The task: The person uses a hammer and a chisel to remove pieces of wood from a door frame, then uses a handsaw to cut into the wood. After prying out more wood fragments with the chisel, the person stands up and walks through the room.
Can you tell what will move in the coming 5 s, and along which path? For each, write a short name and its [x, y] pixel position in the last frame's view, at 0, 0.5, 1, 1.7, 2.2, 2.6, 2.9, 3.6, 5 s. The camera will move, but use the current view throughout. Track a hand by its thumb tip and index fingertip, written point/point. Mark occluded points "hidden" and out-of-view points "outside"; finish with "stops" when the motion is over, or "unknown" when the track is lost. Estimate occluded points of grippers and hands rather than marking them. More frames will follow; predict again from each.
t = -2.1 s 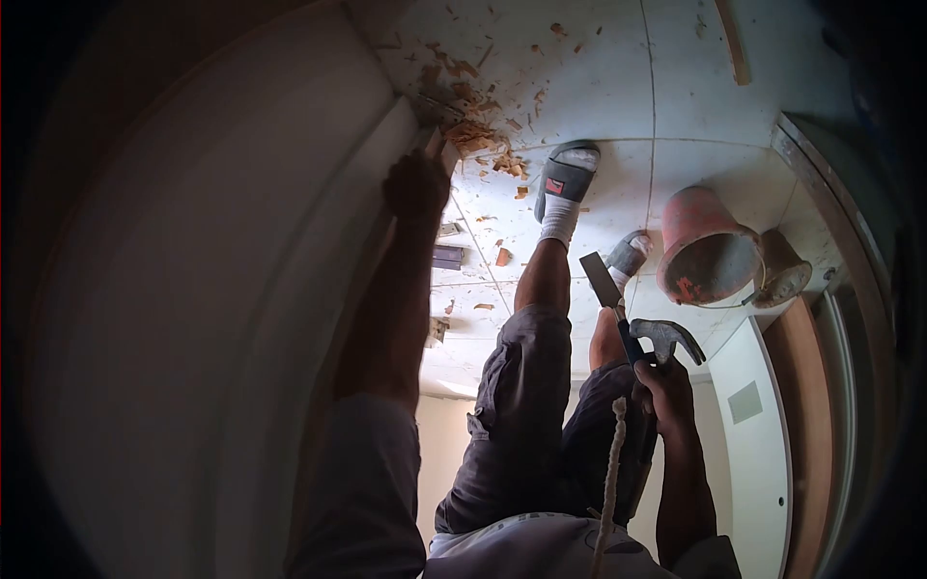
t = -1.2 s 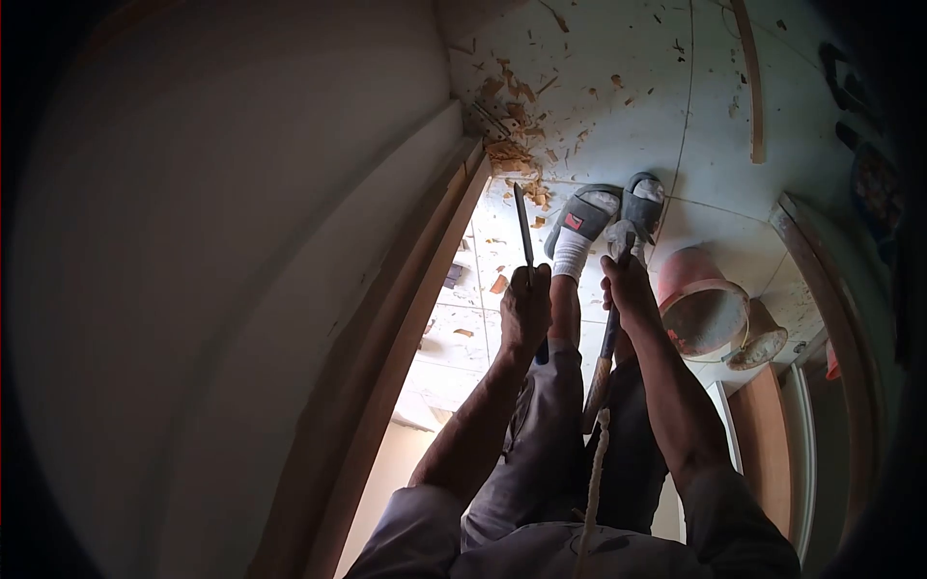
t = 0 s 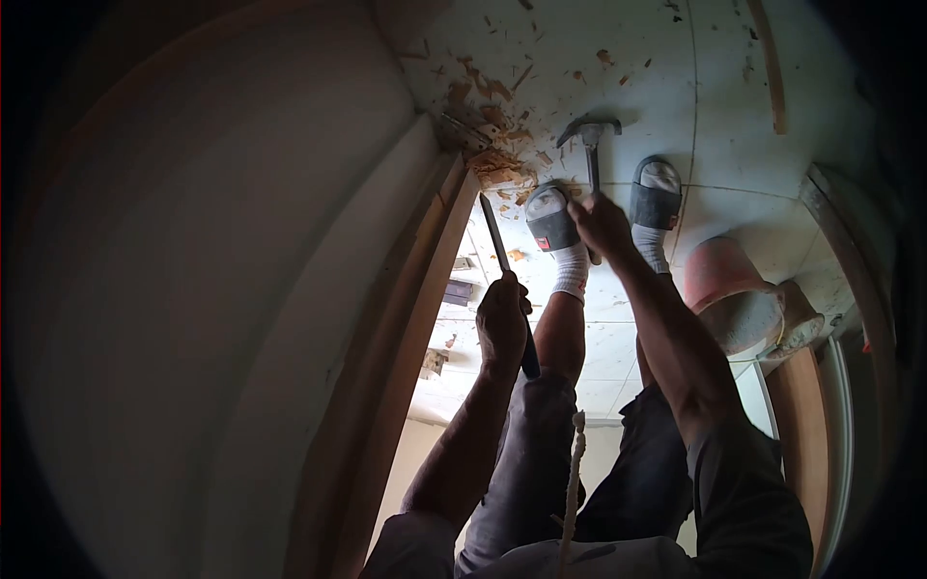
chisel with blue handle: [508, 282] [460, 301] [439, 294] [430, 291] [446, 283] [440, 292] [446, 289] [446, 286] [447, 276]
left hand: [506, 274]/[524, 294] [456, 294]/[483, 307] [443, 303]/[466, 314] [438, 293]/[467, 298] [442, 283]/[458, 298] [439, 291]/[460, 303] [445, 290]/[459, 297] [457, 296]/[461, 297] [467, 287]/[461, 295]
right hand: [570, 204]/[584, 204] [479, 324]/[481, 307] [440, 333]/[457, 304] [436, 325]/[436, 300] [435, 307]/[443, 293] [430, 320]/[437, 311] [432, 309]/[439, 312] [437, 316]/[445, 298] [434, 319]/[441, 296]

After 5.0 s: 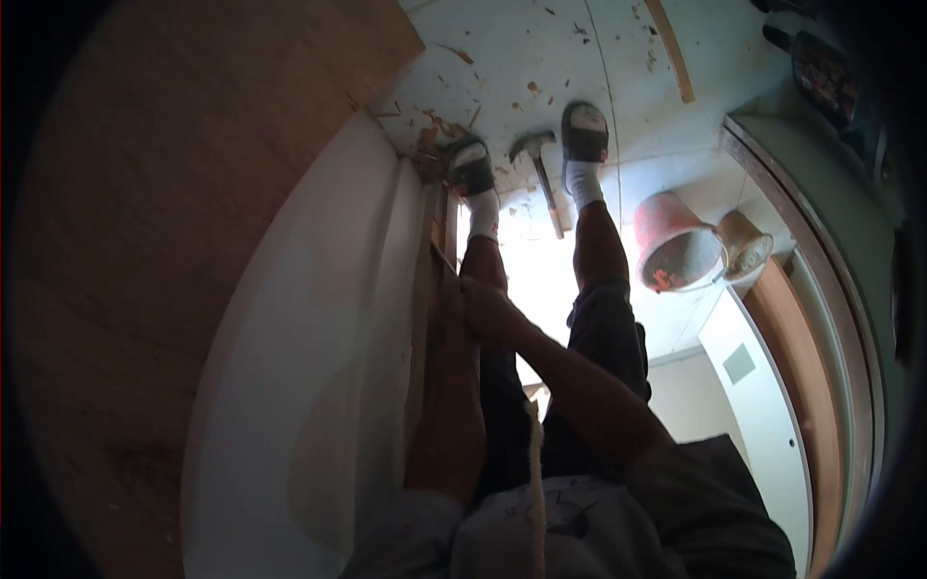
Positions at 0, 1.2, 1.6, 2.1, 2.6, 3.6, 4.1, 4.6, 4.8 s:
chisel with blue handle: [456, 276] [456, 268] [452, 271] [456, 272] [455, 272] [459, 259] [457, 265] [455, 257] [449, 266]
left hand: [470, 280]/[467, 287] [461, 264]/[451, 260] [467, 273]/[456, 270] [450, 285]/[446, 277] [468, 285]/[465, 278] [478, 274]/[469, 269] [482, 281]/[469, 277] [484, 280]/[468, 278] [478, 281]/[461, 279]
right hand: [458, 305]/[458, 290] [448, 296]/[450, 294] [444, 286]/[451, 284] [460, 304]/[460, 285] [452, 294]/[458, 288] [463, 293]/[463, 286] [456, 295]/[459, 287] [448, 281]/[449, 270] [452, 281]/[452, 269]

